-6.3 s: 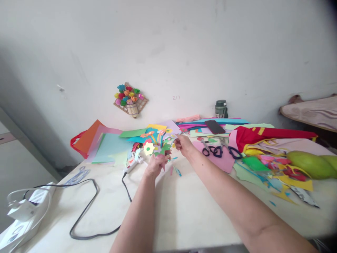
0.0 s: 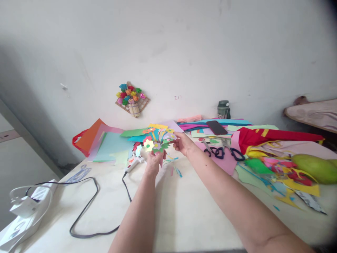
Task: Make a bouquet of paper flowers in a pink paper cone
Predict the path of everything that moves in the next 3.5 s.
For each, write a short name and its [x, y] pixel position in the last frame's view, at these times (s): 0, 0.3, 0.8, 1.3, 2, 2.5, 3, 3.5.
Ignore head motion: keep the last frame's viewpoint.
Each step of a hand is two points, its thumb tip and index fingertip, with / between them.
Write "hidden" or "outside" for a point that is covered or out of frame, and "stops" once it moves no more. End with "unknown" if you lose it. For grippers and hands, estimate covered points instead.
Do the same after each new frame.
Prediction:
left hand: [164, 150]/[164, 154] [164, 152]/[164, 154] [166, 151]/[163, 152] [154, 153]/[163, 150] [158, 153]/[163, 154] [160, 152]/[162, 154] stops
right hand: [173, 134]/[171, 136] [178, 130]/[175, 135] [168, 138]/[168, 141] [166, 140]/[165, 141] [161, 140]/[164, 145] [167, 141]/[165, 141] stops

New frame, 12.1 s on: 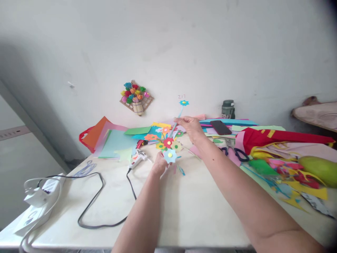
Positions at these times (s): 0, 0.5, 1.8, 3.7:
blue paper flower with stem: [180, 116] [171, 122] hidden hidden
left hand: [175, 158]/[171, 162] [175, 158]/[172, 161] [177, 157]/[172, 161] [174, 151]/[169, 153]
right hand: [174, 118]/[176, 123] [166, 131]/[169, 134] unknown

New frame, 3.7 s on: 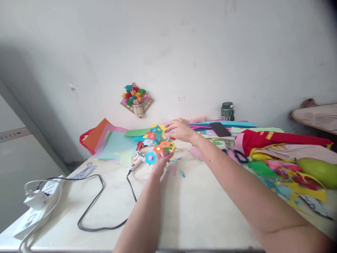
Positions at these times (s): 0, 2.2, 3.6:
left hand: [175, 152]/[169, 154] [174, 157]/[171, 162] [170, 158]/[168, 168]
right hand: [165, 134]/[165, 135] [172, 132]/[173, 135] [176, 137]/[173, 140]

